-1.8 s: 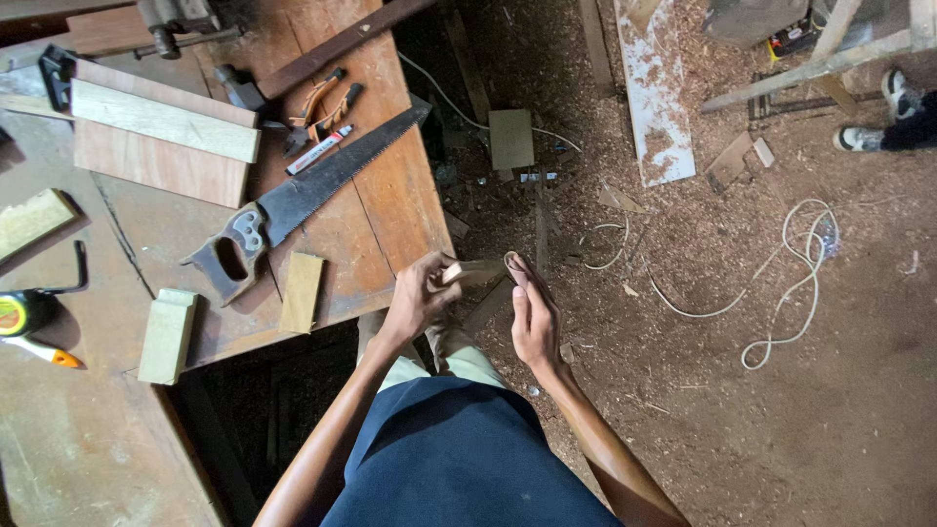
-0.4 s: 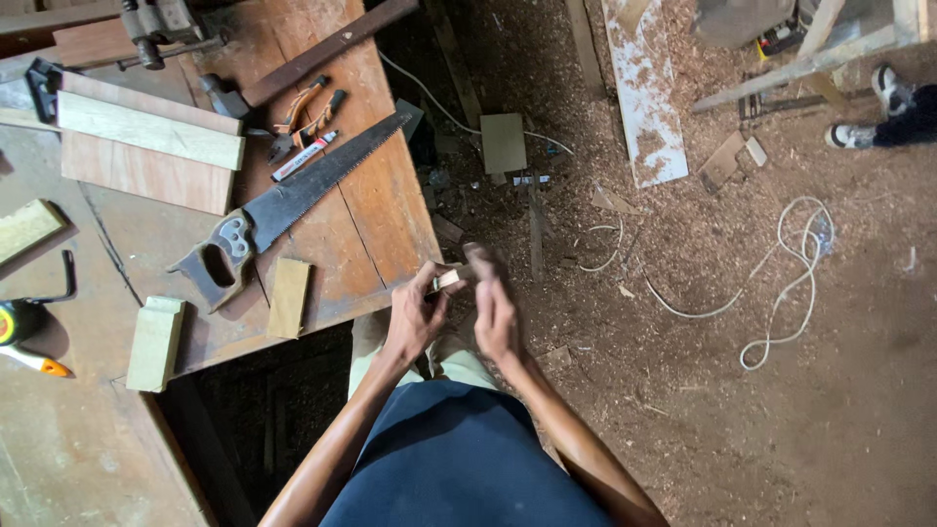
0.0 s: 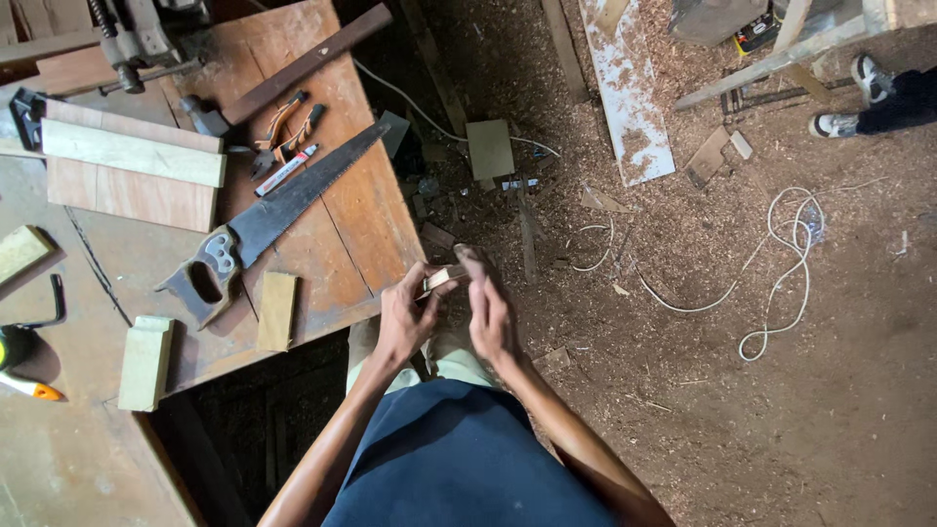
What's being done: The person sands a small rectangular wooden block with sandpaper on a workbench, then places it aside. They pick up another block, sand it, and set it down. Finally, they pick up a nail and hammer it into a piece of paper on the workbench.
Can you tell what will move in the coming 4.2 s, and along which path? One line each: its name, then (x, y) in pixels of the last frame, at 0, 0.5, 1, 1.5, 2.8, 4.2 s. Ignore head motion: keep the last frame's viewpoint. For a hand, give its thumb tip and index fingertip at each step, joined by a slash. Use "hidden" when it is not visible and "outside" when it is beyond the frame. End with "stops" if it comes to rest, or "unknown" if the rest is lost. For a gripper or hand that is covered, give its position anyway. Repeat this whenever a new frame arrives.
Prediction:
small rectangular wooden block: (444, 278) (439, 290) (376, 305) (375, 318) (415, 259) (433, 253)
folded reddish sandpaper: (470, 261) (480, 271) (445, 275) (390, 282) (453, 258) (454, 232)
left hand: (442, 290)/(437, 276) (432, 302)/(422, 291) (375, 254)/(397, 288) (395, 284)/(417, 298) (424, 241)/(418, 209) (431, 241)/(430, 207)
right hand: (475, 287)/(462, 260) (486, 291)/(477, 277) (462, 305)/(448, 279) (405, 297)/(381, 271) (464, 255)/(453, 254) (459, 235)/(462, 238)

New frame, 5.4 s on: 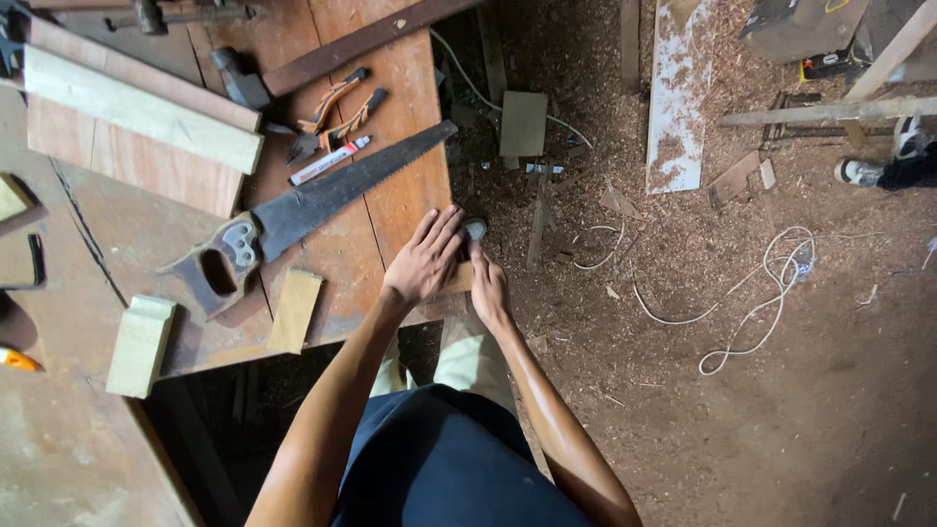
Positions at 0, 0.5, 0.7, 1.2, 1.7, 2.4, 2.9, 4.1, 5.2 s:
small rectangular wooden block: (454, 278) (456, 279) (454, 276) (456, 274) (456, 276) (458, 273) (458, 275) (442, 255) (443, 270)
folded reddish sandpaper: (476, 253) (481, 264) (479, 261) (479, 252) (484, 278) (479, 247) (484, 272) (502, 298) (477, 287)
left hand: (454, 264)/(456, 226) (455, 260)/(457, 228) (456, 260)/(457, 225) (457, 260)/(457, 222) (453, 253)/(456, 222) (459, 257)/(459, 221) (455, 255)/(458, 221) (436, 290)/(467, 251) (460, 268)/(424, 241)
right hand: (483, 260)/(476, 254) (487, 265)/(477, 259) (483, 262)/(476, 259) (485, 259)/(475, 291) (485, 257)/(473, 257) (486, 252)/(482, 243) (486, 251)/(476, 241) (515, 293)/(501, 304) (485, 291)/(475, 282)

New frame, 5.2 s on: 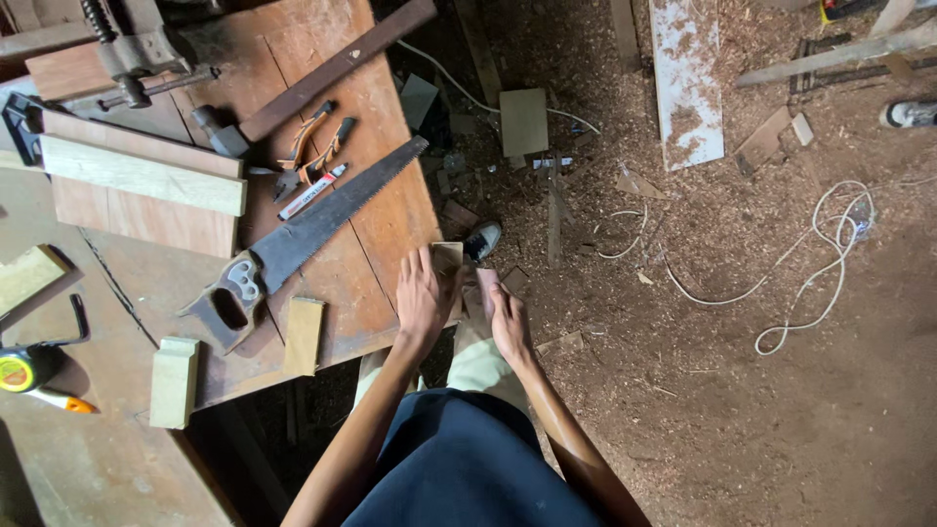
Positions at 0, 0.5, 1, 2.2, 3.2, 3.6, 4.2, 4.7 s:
small rectangular wooden block: (448, 272) (440, 287) (448, 323) (443, 356) (438, 356) (432, 320) (447, 286) (450, 285)
folded reddish sandpaper: (488, 285) (455, 310) (441, 335) (392, 409) (436, 349) (500, 331) (468, 274) (470, 267)
left hand: (464, 268)/(426, 246) (434, 258)/(453, 285) (450, 296)/(470, 291) (436, 327)/(427, 364) (424, 327)/(431, 336) (433, 297)/(423, 293) (450, 269)/(446, 235) (453, 271)/(447, 231)
right hand: (495, 288)/(486, 280) (459, 336)/(448, 301) (436, 363)/(418, 333) (405, 422)/(392, 394) (444, 368)/(433, 324) (510, 336)/(499, 347) (471, 282)/(471, 266) (470, 281)/(470, 264)

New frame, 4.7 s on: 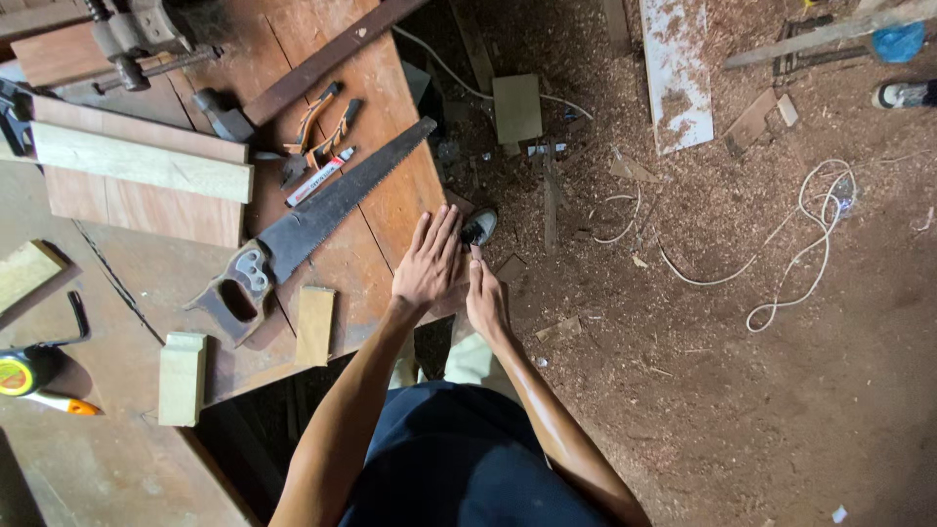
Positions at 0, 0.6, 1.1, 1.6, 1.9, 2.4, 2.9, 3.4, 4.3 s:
folded reddish sandpaper: (476, 255) (469, 242) (476, 248) (484, 260) (479, 245) (485, 250) (485, 259) (487, 275) (486, 270)
right hand: (477, 269)/(475, 252) (473, 255)/(470, 239) (478, 259)/(476, 241) (486, 245)/(477, 244) (486, 244)/(472, 256) (492, 245)/(485, 237) (487, 255)/(481, 245) (500, 252)/(486, 247) (500, 258)/(492, 254)

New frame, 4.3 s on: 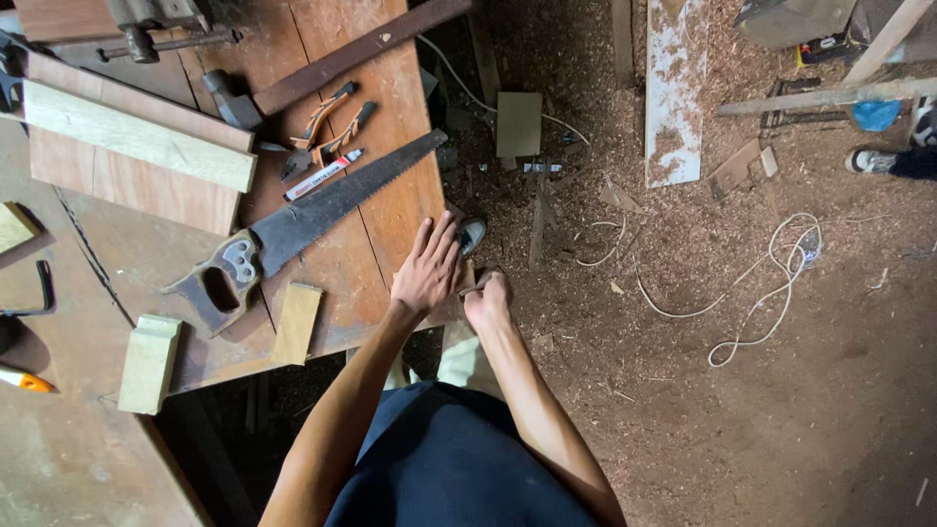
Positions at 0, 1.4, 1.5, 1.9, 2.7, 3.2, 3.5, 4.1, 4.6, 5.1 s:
small rectangular wooden block: (458, 277) (446, 283) (445, 287) (452, 297) (454, 320) (452, 341) (449, 347) (440, 358) (421, 365) (419, 350)
folded reddish sandpaper: (474, 287) (493, 263) (486, 262) (487, 294) (471, 320) (485, 326) (478, 335) (438, 366) (526, 311) (388, 406)
left hand: (457, 267)/(451, 238) (418, 298)/(434, 267) (439, 293)/(441, 265) (452, 302)/(423, 255) (453, 296)/(475, 291) (456, 321)/(479, 316) (462, 320)/(479, 333) (455, 312)/(468, 336) (416, 319)/(466, 340) (412, 312)/(450, 326)
right hand: (489, 276)/(482, 271) (500, 249)/(489, 248) (499, 255)/(485, 256) (480, 304)/(473, 293) (470, 359)/(453, 336) (459, 368)/(445, 351) (458, 365)/(447, 344) (450, 371)/(436, 372) (530, 335)/(529, 306) (401, 426)/(382, 406)

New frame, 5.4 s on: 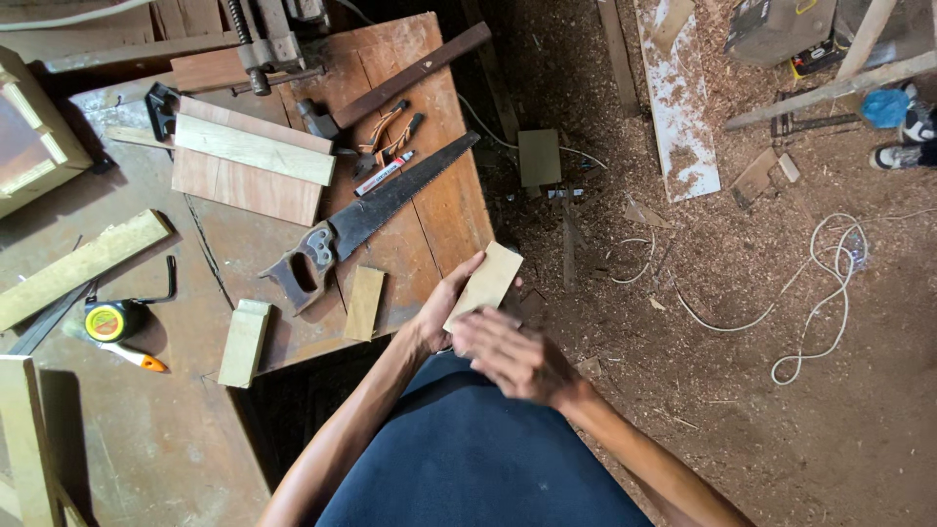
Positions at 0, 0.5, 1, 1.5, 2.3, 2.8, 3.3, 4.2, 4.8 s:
small rectangular wooden block: (485, 288) (456, 294) (427, 329) (335, 351) (270, 316) (271, 323) stops
folded reddish sandpaper: (471, 324) (536, 279) (470, 302) (450, 305) (363, 292) (461, 283) (554, 269) (565, 243) (541, 219)
small tan wooden block: (363, 303) (363, 303) (363, 303) (363, 303) (363, 303) (381, 283) (475, 242) (522, 227) (532, 214)
left hand: (477, 255)/(511, 271) (459, 268)/(467, 269) (453, 328)/(410, 327) (353, 360)/(319, 352) (290, 329)/(258, 319) (411, 301)/(381, 285) (487, 264)/(457, 246) (509, 223)/(498, 189) (520, 217)/(512, 182)
right hand: (484, 339)/(468, 320) (551, 262)/(538, 267) (471, 306)/(458, 295) (449, 308)/(442, 298) (361, 297)/(360, 282) (459, 281)/(460, 270) (555, 266)/(552, 261) (568, 246)/(560, 245) (545, 230)/(534, 229)

